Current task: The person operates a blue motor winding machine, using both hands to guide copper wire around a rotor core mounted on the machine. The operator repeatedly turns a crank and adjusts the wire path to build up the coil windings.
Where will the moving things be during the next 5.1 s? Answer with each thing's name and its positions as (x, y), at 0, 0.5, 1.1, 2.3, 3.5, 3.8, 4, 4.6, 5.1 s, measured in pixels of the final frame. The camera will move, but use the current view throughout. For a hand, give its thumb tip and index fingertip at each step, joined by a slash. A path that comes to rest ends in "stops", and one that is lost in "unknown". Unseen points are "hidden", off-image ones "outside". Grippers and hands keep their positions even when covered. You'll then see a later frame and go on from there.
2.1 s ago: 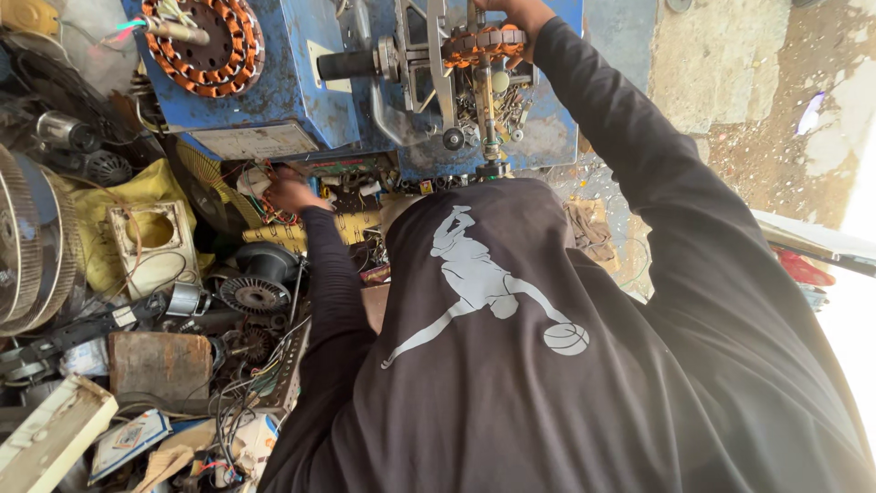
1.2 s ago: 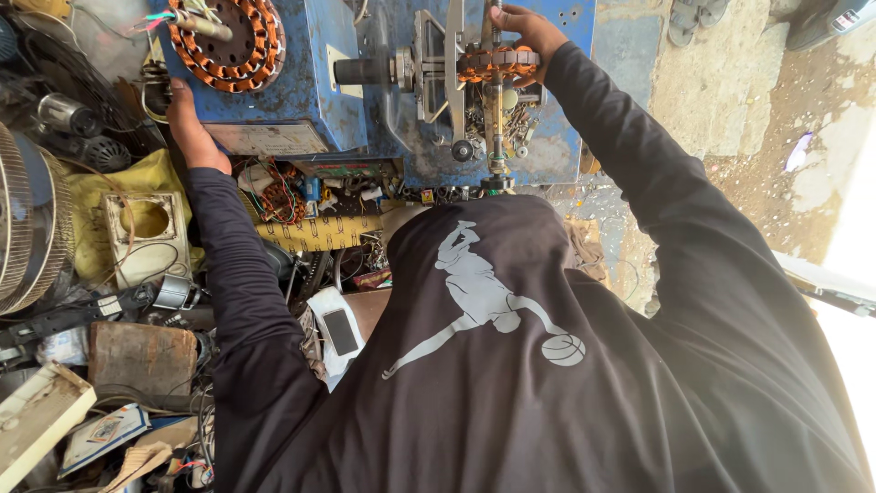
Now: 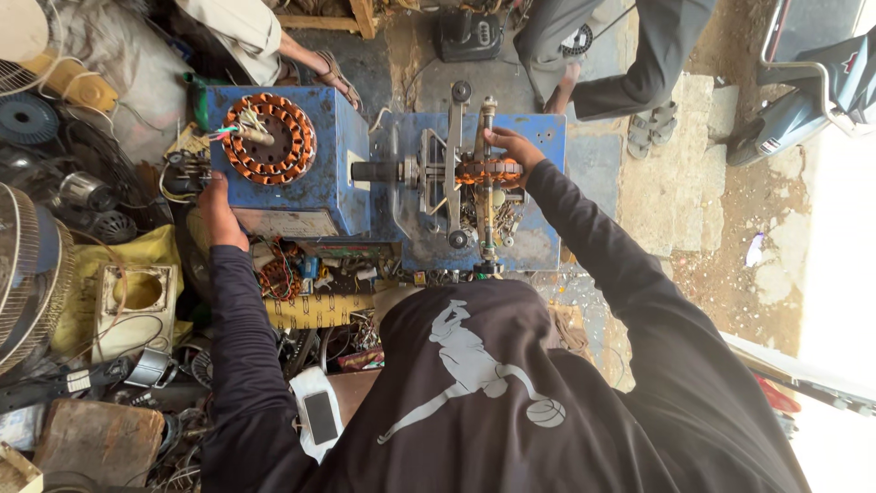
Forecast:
left hand: (216, 179)/(223, 176) (216, 178)/(218, 174) (228, 171)/(238, 177) (228, 173)/(241, 186) (218, 171)/(227, 184) (212, 175)/(212, 171) (213, 177)/(216, 171) (213, 176)/(215, 169) (217, 175)/(227, 166)

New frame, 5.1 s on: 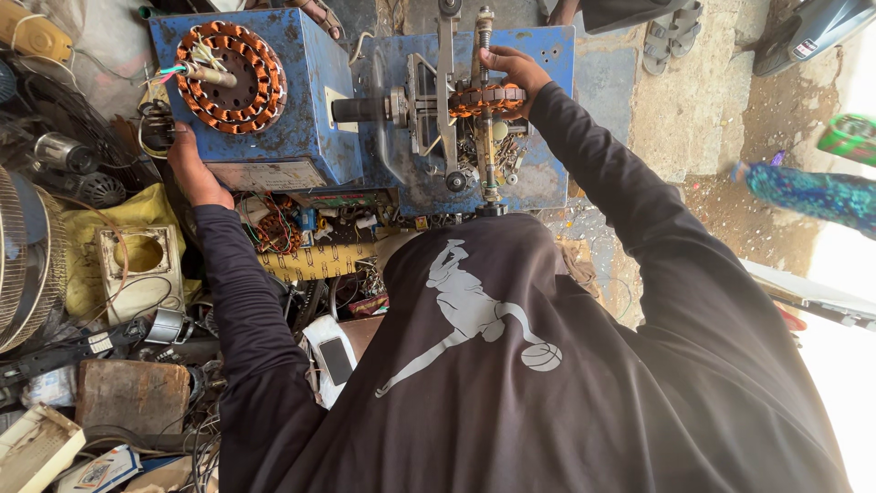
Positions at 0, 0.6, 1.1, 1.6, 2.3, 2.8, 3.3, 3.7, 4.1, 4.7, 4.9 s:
right hand: (485, 51)/(487, 49) (479, 49)/(476, 45) (480, 50)/(476, 46) (477, 51)/(473, 46) (474, 50)/(472, 46) stops

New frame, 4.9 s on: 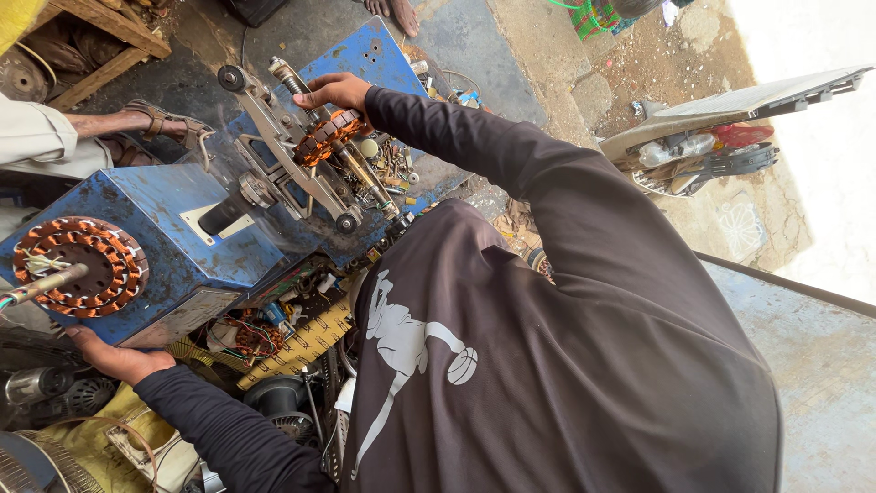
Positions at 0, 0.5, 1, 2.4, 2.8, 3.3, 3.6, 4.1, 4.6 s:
right hand: (295, 100)/(299, 90) (296, 99)/(301, 90) (299, 101)/(305, 91) (299, 102)/(305, 93) (301, 103)/(306, 93) (299, 101)/(304, 91) (299, 101)/(307, 93) (302, 99)/(309, 90) (355, 136)/(360, 103)

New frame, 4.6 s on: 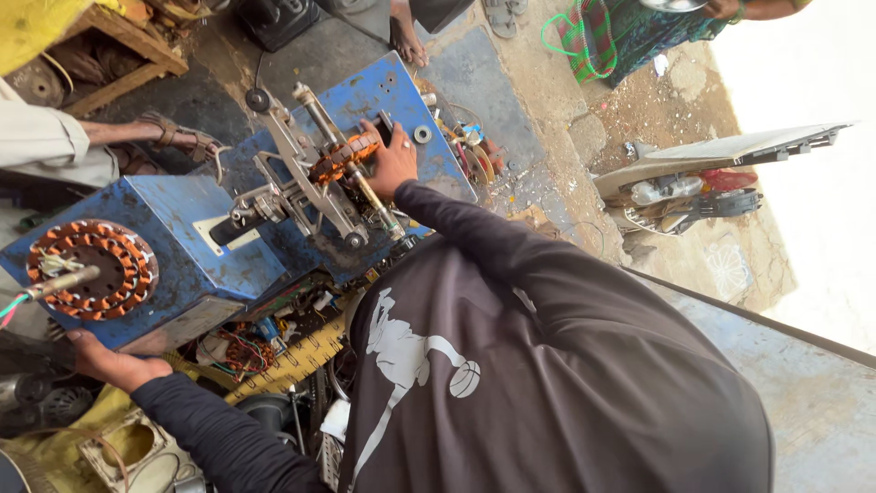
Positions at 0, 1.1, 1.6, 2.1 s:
copper-wound motor core on long steel shaft: (345, 156) (361, 151) stops
left hand: (78, 335)/(72, 318) (333, 155)/(327, 156) (347, 120)/(331, 129) (374, 199)/(366, 181)
right hand: (359, 162)/(366, 131) (376, 150)/(374, 122) (368, 134)/(365, 140) (365, 134)/(363, 142)

